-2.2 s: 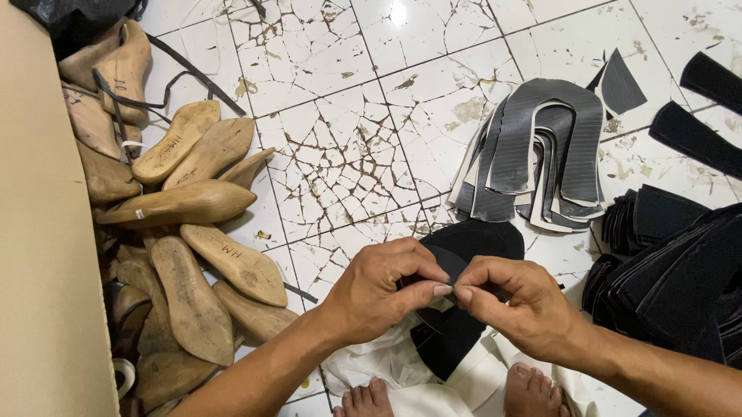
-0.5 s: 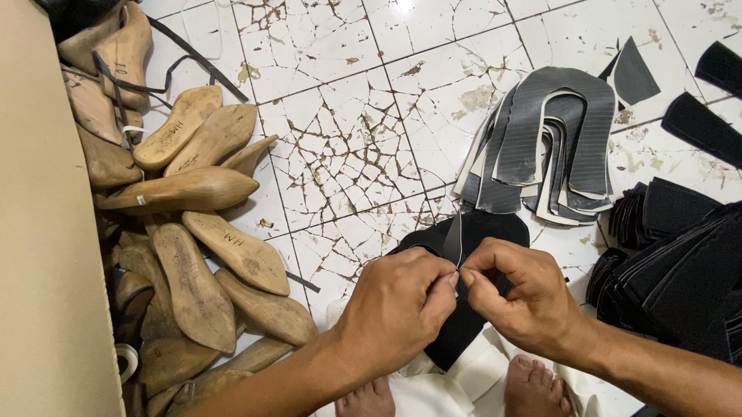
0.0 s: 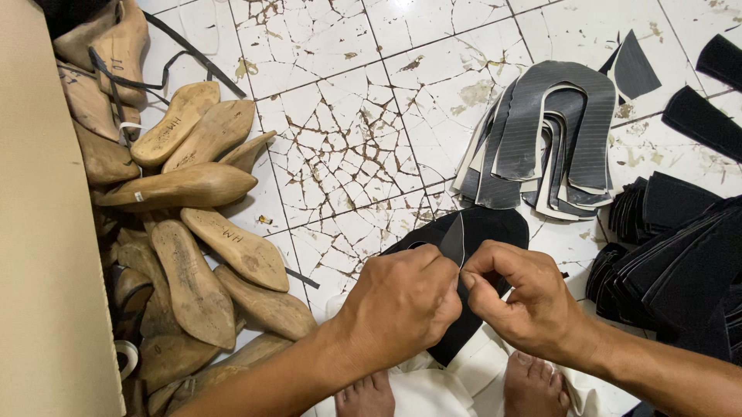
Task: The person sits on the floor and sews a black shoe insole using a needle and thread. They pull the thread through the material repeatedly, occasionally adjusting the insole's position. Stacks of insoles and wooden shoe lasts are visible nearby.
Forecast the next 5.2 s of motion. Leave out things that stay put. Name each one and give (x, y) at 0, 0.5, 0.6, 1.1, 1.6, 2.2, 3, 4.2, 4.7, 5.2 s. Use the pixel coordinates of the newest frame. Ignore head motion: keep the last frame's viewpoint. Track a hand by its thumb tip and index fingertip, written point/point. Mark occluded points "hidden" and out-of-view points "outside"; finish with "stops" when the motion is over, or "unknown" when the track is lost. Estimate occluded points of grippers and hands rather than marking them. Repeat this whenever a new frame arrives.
gray and white layered U-shaped shoe piece: (454, 247) (458, 259) (457, 260) (448, 269) (455, 269) (446, 266) (451, 273) (461, 261) (461, 269) (458, 269)
left hand: (452, 286)/(437, 288) (449, 288)/(444, 289) (448, 289)/(441, 289) (449, 306)/(444, 310) (445, 290)/(445, 286) (446, 301)/(434, 302) (444, 288)/(440, 290) (446, 280)/(448, 278) (449, 287)/(456, 283) (450, 289)/(451, 288)
right hand: (472, 283)/(474, 284) (466, 289)/(467, 288) (465, 291)/(467, 290) (469, 294)/(471, 293) (464, 295)/(468, 292) (462, 299)/(467, 292) (460, 291)/(465, 284) (484, 277)/(480, 286) (473, 286)/(469, 294) (470, 290)/(471, 292)

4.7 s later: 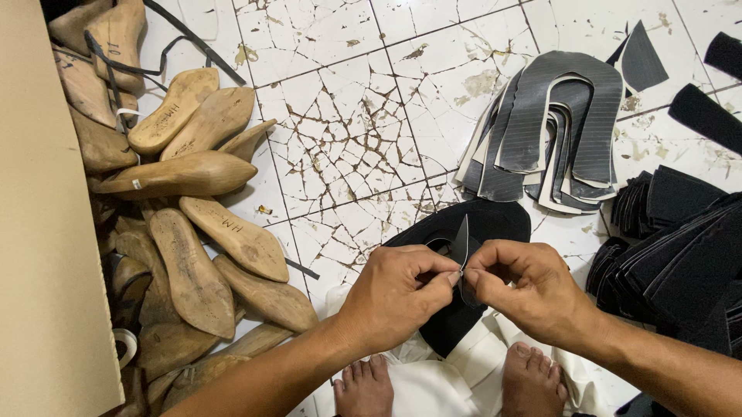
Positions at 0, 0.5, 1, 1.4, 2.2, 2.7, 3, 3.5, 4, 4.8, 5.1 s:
gray and white layered U-shaped shoe piece: (463, 261) (460, 260) (460, 272) (453, 255) (457, 259) (463, 256) (463, 260) (560, 175) (462, 222) (444, 205) (438, 218)
left hand: (451, 278)/(458, 274) (452, 281)/(452, 280) (448, 293)/(449, 294) (451, 277)/(449, 278) (452, 286)/(447, 284) (462, 287)/(444, 278) (461, 274)/(449, 279) (347, 198)/(347, 199) (450, 227)/(433, 246) (320, 187)/(349, 194) (412, 235)/(439, 257)
right hand: (474, 278)/(470, 287) (472, 282)/(473, 284) (475, 289)/(475, 295) (470, 285)/(471, 276) (481, 285)/(476, 282) (485, 283)/(482, 285) (456, 295)/(473, 270) (594, 160)/(597, 170) (490, 230)/(486, 228) (563, 178)/(565, 178) (491, 200)/(492, 197)

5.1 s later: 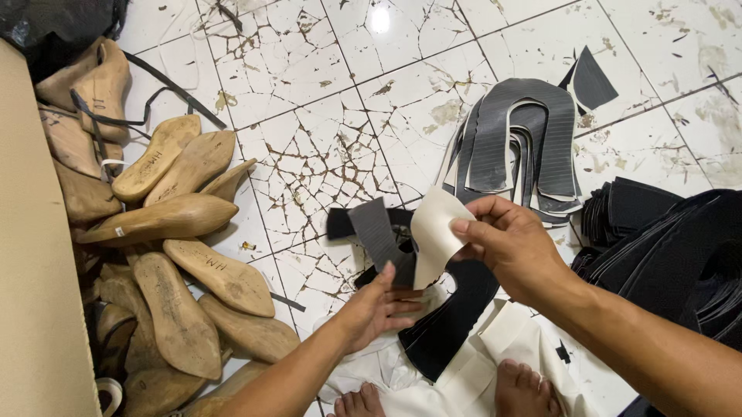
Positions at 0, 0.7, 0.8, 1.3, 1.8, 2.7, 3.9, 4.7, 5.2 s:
gray and white layered U-shaped shoe piece: (415, 241) (439, 236) (431, 238) (439, 236) (419, 221) (407, 205) (322, 272) (418, 290) (432, 267)
left hand: (392, 259)/(422, 279) (393, 251)/(405, 250) (367, 241)/(383, 236) (417, 258)/(418, 283) (337, 224)/(356, 228) (256, 212)/(265, 211) (293, 258)/(348, 273) outside/(366, 365) (417, 308)/(409, 307)
right hand: (460, 222)/(462, 218) (462, 236)/(459, 243) (475, 212)/(468, 223) (424, 301)/(429, 267) (490, 222)/(495, 226) (589, 165)/(588, 159) (392, 289)/(374, 260) (456, 207)/(461, 168) (429, 242)/(413, 199)

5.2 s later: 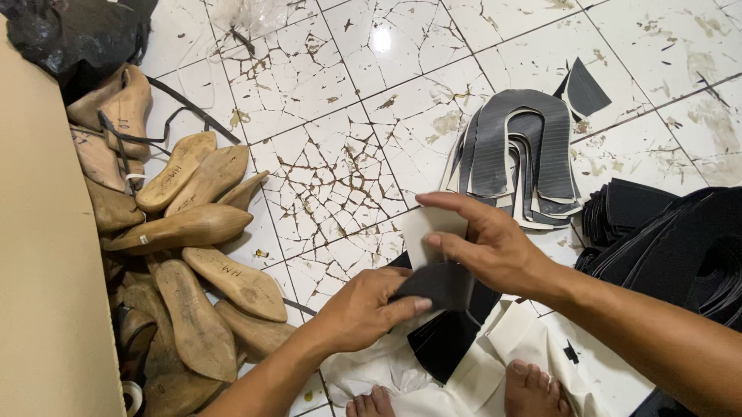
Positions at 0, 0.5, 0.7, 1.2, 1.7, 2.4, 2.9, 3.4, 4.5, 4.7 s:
gray and white layered U-shaped shoe piece: (437, 266) (427, 253) (426, 258) (438, 276) (451, 274) (433, 222) (435, 281) (435, 274) (438, 248) (445, 249)
left hand: (424, 306)/(417, 306) (411, 308)/(408, 299) (415, 334)/(408, 311) (398, 341)/(415, 324) (408, 283)/(419, 279) (354, 214)/(360, 210) (407, 258)/(427, 255) (401, 248)/(426, 236) (416, 267)/(434, 257) (417, 255)/(437, 249)
right hand: (434, 243)/(418, 203) (440, 298)/(435, 270) (461, 304)/(464, 299) (475, 287)/(482, 272) (496, 311)/(515, 291) (509, 258)/(527, 244) (463, 295)/(460, 279) (480, 337)/(481, 327) (466, 243)/(464, 253) (470, 238)/(470, 234)

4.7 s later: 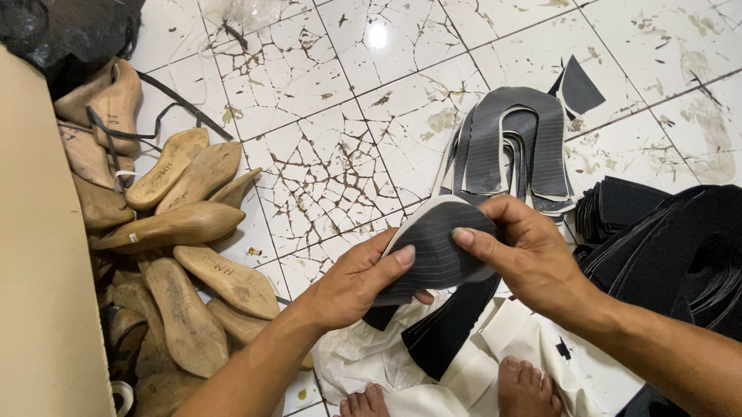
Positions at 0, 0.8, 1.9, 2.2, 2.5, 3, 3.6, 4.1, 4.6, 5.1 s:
gray and white layered U-shaped shoe piece: (438, 247) (500, 152) (514, 131) stops
black U-shaped shoe piece: hidden (708, 240) (708, 240) (705, 245) (696, 249) (459, 281) (428, 278) (432, 267) (439, 256) (439, 254)
left hand: (410, 253)/(430, 247) (454, 195)/(447, 177) (406, 291)/(401, 274) (415, 295)/(409, 277) (429, 299)/(429, 277) (469, 274)/(468, 259) (465, 301)/(468, 298) (459, 306)/(459, 299) (454, 308)/(451, 303) (455, 307)/(451, 302)
right hand: (463, 236)/(464, 232) (553, 172)/(546, 163) (614, 317)/(625, 291) (620, 305)/(622, 290) (625, 273)/(626, 267) (500, 268)/(490, 276) (484, 300)/(472, 310) (479, 305)/(469, 316) (473, 308)/(467, 319) (473, 308)/(464, 319)

